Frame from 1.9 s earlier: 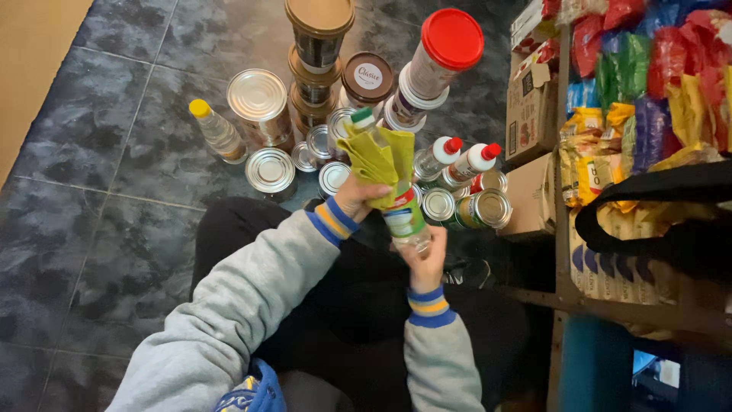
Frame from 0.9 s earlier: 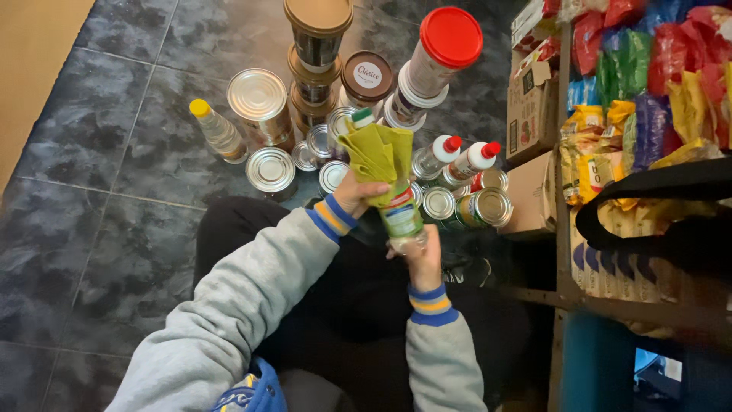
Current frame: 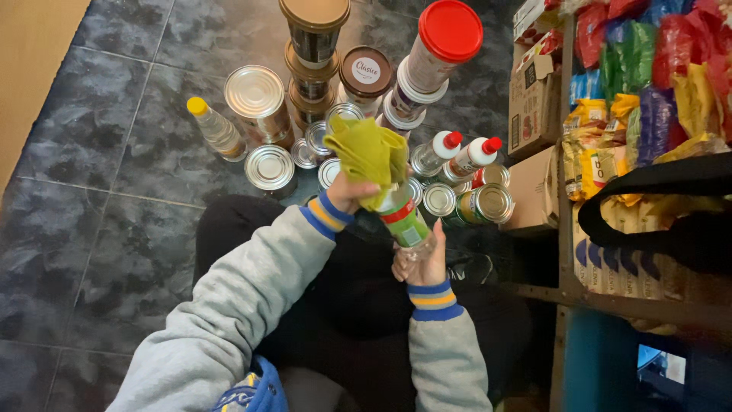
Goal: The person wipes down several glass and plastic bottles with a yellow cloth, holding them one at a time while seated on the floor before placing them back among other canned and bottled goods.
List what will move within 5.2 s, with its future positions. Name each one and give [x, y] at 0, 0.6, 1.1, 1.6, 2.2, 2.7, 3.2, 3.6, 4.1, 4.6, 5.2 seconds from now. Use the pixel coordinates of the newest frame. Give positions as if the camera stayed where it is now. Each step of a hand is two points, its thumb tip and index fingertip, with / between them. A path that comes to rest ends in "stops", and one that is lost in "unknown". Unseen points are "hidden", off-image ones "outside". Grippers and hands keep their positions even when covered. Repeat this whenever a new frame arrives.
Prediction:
clear bottle with green cap and green label: [390, 197] [378, 194] [391, 188] [400, 188] [395, 190] [384, 193] [381, 190] [396, 194] [376, 190] [391, 193] [380, 194]
yellow cloth: [368, 153] [347, 139] [376, 154] [383, 167] [376, 157] [357, 141] [356, 141] [379, 157] [341, 134] [379, 160] [344, 135]
left hand: [395, 181]/[389, 141] [379, 159]/[371, 123] [404, 188]/[388, 145] [406, 193]/[393, 154] [402, 189]/[391, 146] [383, 167]/[377, 132] [387, 165]/[373, 128] [402, 191]/[393, 146] [376, 149]/[359, 122] [400, 191]/[391, 144] [377, 144]/[363, 123]
right hand: [442, 224]/[397, 243] [432, 228]/[402, 228] [398, 245]/[422, 223] [399, 236]/[445, 230] [396, 240]/[438, 226] [431, 239]/[412, 229] [396, 244]/[425, 218] [446, 229]/[411, 226] [399, 243]/[424, 218] [444, 235]/[409, 235] [418, 236]/[424, 217]

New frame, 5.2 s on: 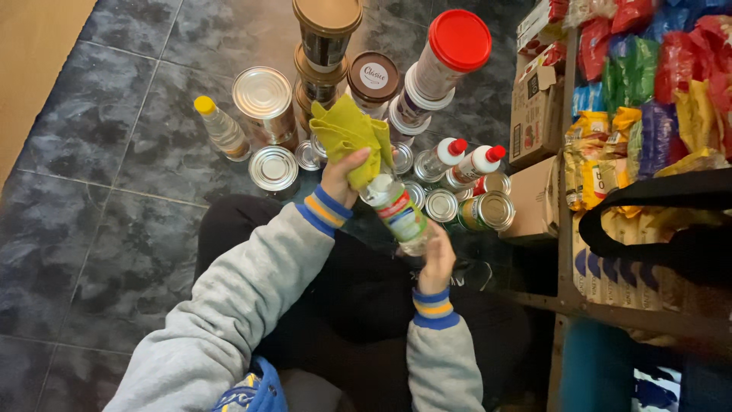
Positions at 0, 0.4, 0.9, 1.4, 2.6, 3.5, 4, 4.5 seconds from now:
clear bottle with green cap and green label: [385, 196] [383, 190] [394, 189] [396, 193] [393, 180] stops
yellow cloth: [352, 136] [350, 132] [379, 157] [384, 161] [386, 171] stops
left hand: [386, 145]/[371, 124] [379, 145]/[368, 124] [401, 184]/[390, 147] [396, 181]/[402, 153] [410, 197]/[403, 161] [418, 205]/[410, 168] stops
right hand: [421, 239]/[427, 220] [402, 244]/[434, 221] [417, 239]/[424, 222] [444, 237]/[412, 232] [422, 236]/[409, 222] [429, 238]/[392, 230] [437, 232]/[397, 225] [428, 234]/[395, 229]

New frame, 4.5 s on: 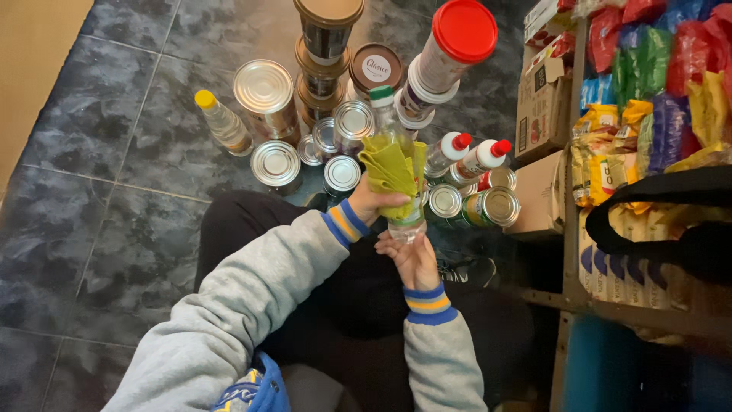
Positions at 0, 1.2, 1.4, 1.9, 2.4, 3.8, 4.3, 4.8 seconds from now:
clear bottle with green cap and green label: [397, 172] [452, 250] [452, 260] [472, 268] [482, 256] stops
yellow cloth: [392, 169] [431, 250] [424, 258] [422, 243] [419, 229] [417, 218] [418, 227] [420, 224]
left hand: [419, 207]/[413, 164] [413, 253]/[433, 222] [405, 277]/[421, 237] [416, 226]/[430, 268] [417, 233]/[435, 239] [419, 220]/[427, 229] [420, 226]/[437, 236] [425, 234]/[436, 231]
right hand: [430, 230]/[397, 225] [517, 248]/[495, 261] [522, 262]/[504, 272] [550, 269]/[531, 281] [549, 263]/[533, 276] [541, 254]/[529, 272] stops

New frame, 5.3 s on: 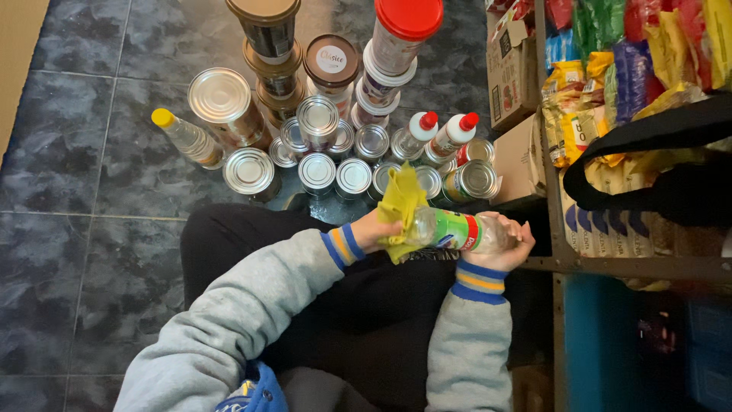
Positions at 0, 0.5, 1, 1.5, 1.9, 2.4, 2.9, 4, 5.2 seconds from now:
clear bottle with green cap and green label: [467, 231] [467, 231] [464, 232] [458, 233] [461, 233] [459, 232] [462, 229] [465, 232] [450, 231]
left hand: [411, 225]/[425, 201] [410, 221]/[418, 206] [405, 232]/[416, 209] [411, 226]/[422, 207] [412, 223]/[421, 208] [403, 214]/[423, 207] [403, 205]/[420, 207] [414, 229]/[422, 210] [413, 248]/[410, 199]

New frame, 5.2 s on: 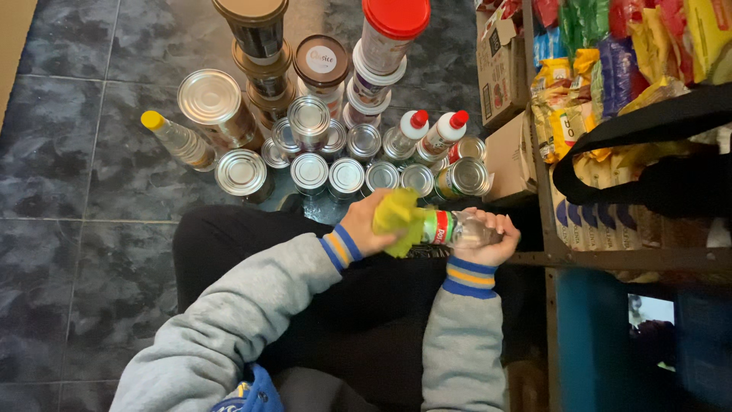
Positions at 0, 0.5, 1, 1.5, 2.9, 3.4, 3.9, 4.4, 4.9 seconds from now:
clear bottle with green cap and green label: [443, 228] [448, 229] [435, 240] [405, 236] [362, 202] [366, 186] [333, 238] [100, 230] [173, 189]
yellow cloth: [399, 220] [403, 220] [401, 247] [401, 235] [338, 166] [322, 214] [287, 224] [72, 148] [147, 152]
left hand: [405, 245]/[402, 197] [408, 237]/[404, 206] [394, 264]/[407, 219] [406, 264]/[412, 250] [355, 181]/[339, 155] [322, 193]/[332, 175] [306, 222]/[291, 204] [158, 183]/[122, 148] [190, 160]/[156, 149]
right hand: [506, 218]/[498, 235] [516, 223]/[506, 239] [499, 226]/[490, 239] [466, 212]/[437, 204] [406, 224]/[372, 229] [396, 222]/[379, 203] [386, 243]/[365, 219] [393, 231]/[365, 210] [383, 224]/[367, 208]

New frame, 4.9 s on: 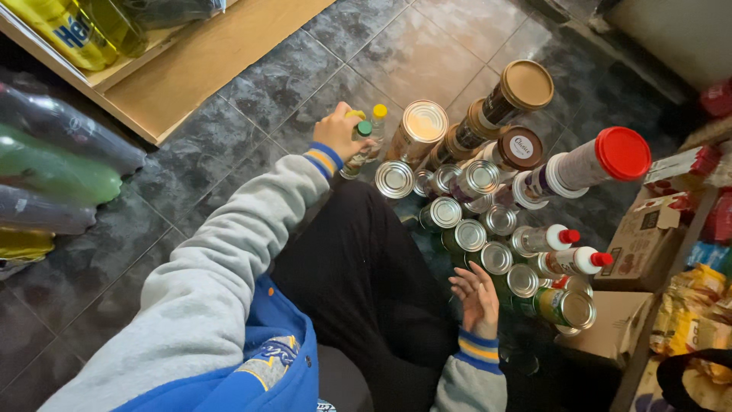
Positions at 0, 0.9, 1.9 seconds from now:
yellow cloth: [356, 119] [352, 126] [522, 286]
left hand: [375, 142]/[361, 121] [364, 158]/[358, 132] [532, 273]/[529, 276]
right hand: [481, 285]/[472, 264] [482, 288]/[475, 262] [537, 312]/[534, 296]

